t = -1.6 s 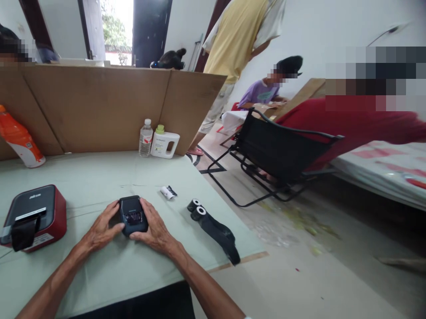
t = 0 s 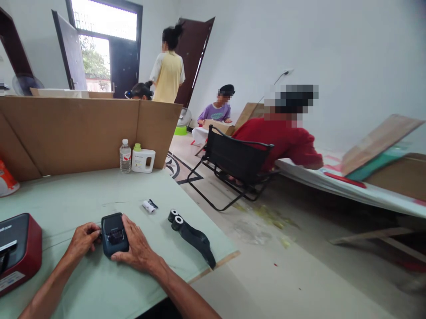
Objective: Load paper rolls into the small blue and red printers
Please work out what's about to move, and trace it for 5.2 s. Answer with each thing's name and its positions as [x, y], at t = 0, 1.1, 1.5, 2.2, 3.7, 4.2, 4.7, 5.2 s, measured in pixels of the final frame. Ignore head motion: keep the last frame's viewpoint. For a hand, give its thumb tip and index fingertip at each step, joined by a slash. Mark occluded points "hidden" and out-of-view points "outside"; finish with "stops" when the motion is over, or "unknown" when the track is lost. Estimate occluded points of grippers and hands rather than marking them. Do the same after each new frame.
left hand: [102, 231]/[100, 233] [102, 233]/[99, 231] [102, 235]/[99, 232] [102, 235]/[100, 231] [106, 235]/[110, 219] [104, 233]/[106, 216] stops

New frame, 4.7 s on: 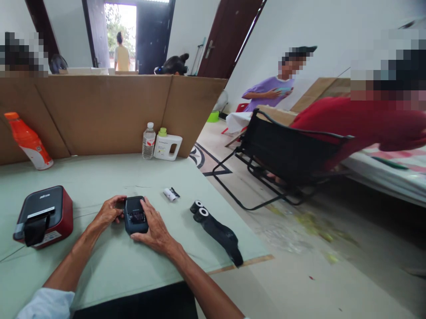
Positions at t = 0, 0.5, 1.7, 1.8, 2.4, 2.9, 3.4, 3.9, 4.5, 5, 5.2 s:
small dark glossy paper roll: hidden hidden hidden hidden [136, 216] [134, 213] [160, 210] [178, 218] [182, 216] stops
left hand: [123, 212]/[127, 196] [124, 211]/[129, 196] [127, 206]/[133, 198] [127, 208]/[133, 199] [128, 201]/[133, 195] [127, 199]/[132, 194] [127, 198]/[133, 193] [128, 195]/[132, 192] [129, 194]/[132, 189] stops

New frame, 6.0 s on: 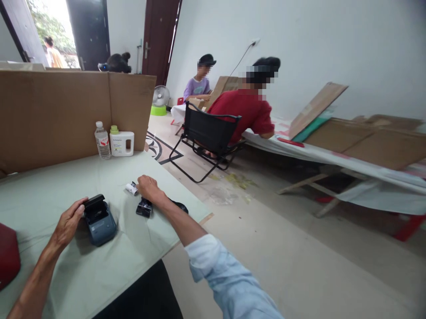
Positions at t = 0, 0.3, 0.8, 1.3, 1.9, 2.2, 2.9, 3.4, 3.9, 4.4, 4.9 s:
white paper roll with black tail: [132, 189] [130, 190] [128, 192] [128, 193] [128, 197] [129, 196] [118, 208] [102, 223] [97, 224] [98, 223] [99, 222]
right hand: [138, 185]/[138, 185] [134, 187]/[134, 184] [132, 187]/[129, 187] [129, 188]/[130, 190] [126, 196]/[129, 196] [129, 197]/[131, 200] [121, 206]/[125, 210] [109, 220]/[100, 221] [105, 220]/[100, 226] [106, 219]/[100, 225] [110, 215]/[101, 219]

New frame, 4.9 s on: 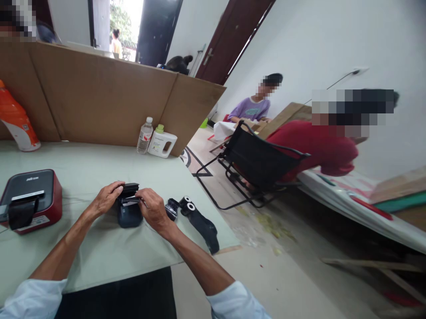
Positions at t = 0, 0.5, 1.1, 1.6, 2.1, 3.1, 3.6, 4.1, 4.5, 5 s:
white paper roll with black tail: [130, 201] [131, 202] [130, 199] [128, 199] [128, 198] [129, 199] [148, 185] [132, 199] [130, 201] [129, 201]
right hand: [141, 199]/[133, 199] [141, 201]/[131, 197] [138, 198]/[132, 199] [140, 200]/[132, 202] [135, 199]/[133, 203] [136, 196]/[134, 200] [158, 187]/[151, 186] [145, 200]/[137, 201] [138, 201]/[136, 206] [139, 200]/[137, 207]

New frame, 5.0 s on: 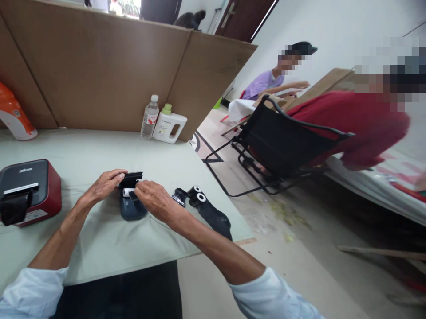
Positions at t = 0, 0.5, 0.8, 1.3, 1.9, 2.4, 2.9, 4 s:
white paper roll with black tail: [130, 192] [169, 175] [179, 175] [165, 181] [142, 181] [135, 192] [135, 192] [139, 192]
right hand: [140, 192]/[138, 199] [170, 176]/[170, 182] [178, 178]/[178, 186] [165, 185]/[164, 192] [149, 186]/[144, 186] [151, 194]/[143, 201] [152, 193]/[139, 199] [154, 192]/[142, 194]

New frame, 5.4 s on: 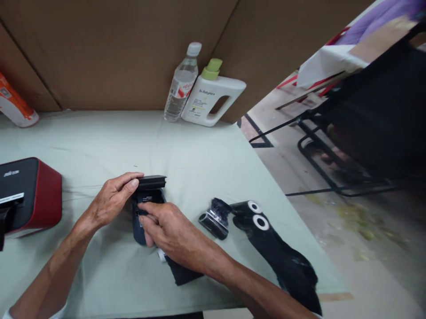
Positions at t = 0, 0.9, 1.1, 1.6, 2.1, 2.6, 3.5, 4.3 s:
small blue printer: [146, 207] [147, 212] [150, 214] [151, 214] [149, 214] [148, 214] stops
white paper roll with black tail: [178, 269] [178, 269] [178, 269] [178, 269] [174, 264] [173, 268] [143, 206] [142, 208]
right hand: [144, 218]/[142, 231] [156, 210]/[149, 208] [170, 206]/[163, 206] [201, 238]/[177, 213] [202, 258]/[168, 243] [198, 256]/[170, 257] [165, 201]/[149, 199] [159, 201]/[156, 207]

